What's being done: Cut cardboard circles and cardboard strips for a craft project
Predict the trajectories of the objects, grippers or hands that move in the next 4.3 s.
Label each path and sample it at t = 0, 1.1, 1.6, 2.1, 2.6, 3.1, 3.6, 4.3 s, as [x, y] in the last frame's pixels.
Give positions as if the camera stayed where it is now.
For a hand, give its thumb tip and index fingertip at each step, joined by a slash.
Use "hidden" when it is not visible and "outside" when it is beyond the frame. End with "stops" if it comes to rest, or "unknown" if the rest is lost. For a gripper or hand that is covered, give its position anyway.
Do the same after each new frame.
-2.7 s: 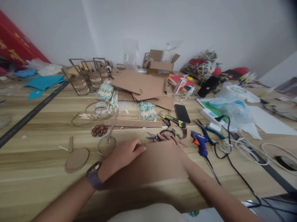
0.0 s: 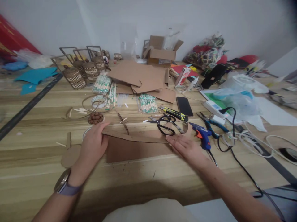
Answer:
long straight cardboard strip: [138, 136] [142, 151] stops
left hand: [103, 133]/[109, 123] [118, 161]/[120, 150] [113, 165]/[118, 155] [109, 161]/[118, 156] [109, 164]/[117, 159] stops
right hand: [172, 144]/[163, 140] [168, 150]/[161, 145] [172, 149]/[165, 146] [174, 150]/[166, 146] [173, 151]/[168, 149] [174, 150]/[172, 153] [174, 151]/[172, 153] [173, 149]/[165, 146]

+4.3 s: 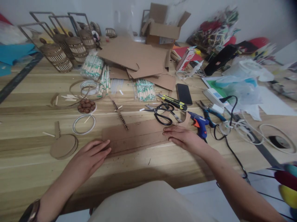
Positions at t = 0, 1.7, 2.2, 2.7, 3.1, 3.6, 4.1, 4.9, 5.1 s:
long straight cardboard strip: [138, 141] [133, 144] [134, 144] [138, 141] [145, 140] stops
curved cardboard scrap: [185, 121] [185, 121] [185, 121] [185, 121] [185, 121] [186, 115] [152, 97] [163, 82] [164, 81]
right hand: [170, 138]/[162, 136] [148, 143]/[144, 141] [148, 143]/[144, 140] [148, 142]/[145, 141] [158, 135]/[154, 133] [194, 123]/[190, 125] [155, 106]/[156, 101] [159, 94]/[161, 91] [159, 95]/[161, 92]

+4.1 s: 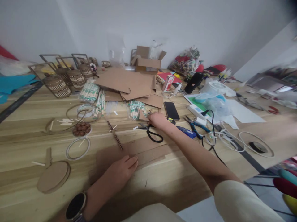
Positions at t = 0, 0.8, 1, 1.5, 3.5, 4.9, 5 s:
curved cardboard scrap: [144, 115] [152, 102] [153, 101] [154, 100] [157, 99] stops
black and clear pen: [168, 133] [168, 133] [168, 133] [168, 133] [168, 133] [159, 152] [158, 154]
right hand: [147, 123]/[148, 118] [150, 112]/[152, 109] [150, 113]/[152, 109] [152, 111]/[153, 108] outside unknown

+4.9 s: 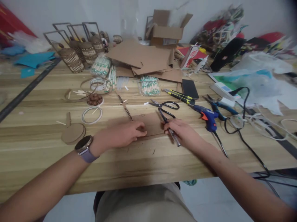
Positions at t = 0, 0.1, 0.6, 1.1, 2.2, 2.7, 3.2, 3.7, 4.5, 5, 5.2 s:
black and clear pen: [170, 127] [169, 128] [169, 128] [168, 128] [172, 128] [179, 131] [163, 139] [165, 139] [213, 135] [191, 134] [190, 135]
left hand: [135, 136]/[145, 137] [135, 136]/[145, 137] [133, 137]/[145, 136] [129, 136]/[143, 137] [130, 136]/[144, 138] unknown

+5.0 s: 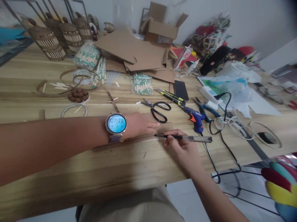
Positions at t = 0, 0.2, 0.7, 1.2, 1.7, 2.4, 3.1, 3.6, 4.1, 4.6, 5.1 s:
long straight cardboard strip: [140, 135] [141, 136] [141, 135] [140, 135] [141, 134] [136, 133] stops
black and clear pen: [184, 138] [183, 139] [204, 135] [186, 136] [177, 141] [171, 138] [139, 146] [119, 153] [122, 150] [127, 154] [117, 154]
left hand: [123, 131]/[155, 136] [121, 132]/[157, 136] [120, 132]/[155, 137] [120, 132]/[155, 135] [122, 133]/[154, 136] [102, 134]/[129, 140] [100, 136]/[127, 140] [111, 132]/[127, 140] [109, 130]/[128, 136] [101, 134]/[128, 140] [110, 129]/[128, 137]
right hand: [167, 135]/[165, 136] [166, 136]/[164, 136] [185, 132]/[182, 134] [170, 134]/[166, 135] [171, 135]/[163, 127] [165, 133]/[160, 126] [116, 148]/[112, 148] [100, 151]/[96, 152] [103, 149]/[101, 150] [105, 152]/[103, 153] [99, 152]/[96, 152]

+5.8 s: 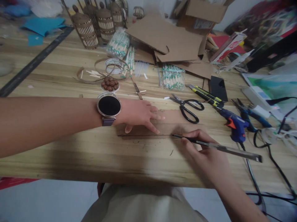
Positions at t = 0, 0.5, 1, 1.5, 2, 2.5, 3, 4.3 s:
long straight cardboard strip: [163, 129] [164, 129] [164, 129] [163, 130] [164, 129] [165, 129] [164, 130] [155, 114]
black and clear pen: [216, 147] [151, 146] [149, 144] [209, 145] [233, 128] [157, 98] [160, 96] [160, 96]
yellow and black utility knife: [207, 96] [207, 96] [207, 96] [207, 96] [207, 96] [207, 96] [201, 92] [187, 121]
left hand: [127, 125]/[154, 134] [138, 123]/[156, 133] [134, 123]/[153, 134] [127, 122]/[155, 133] [128, 129]/[155, 134] [152, 135]/[155, 134] [152, 135]/[155, 135] [152, 129]/[155, 124]
right hand: [182, 137]/[183, 141] [131, 140]/[132, 142] [133, 140]/[133, 141] [180, 137]/[180, 141] [210, 116]/[208, 113] [170, 98]/[169, 96] [203, 97]/[204, 94] [187, 127]/[183, 128]

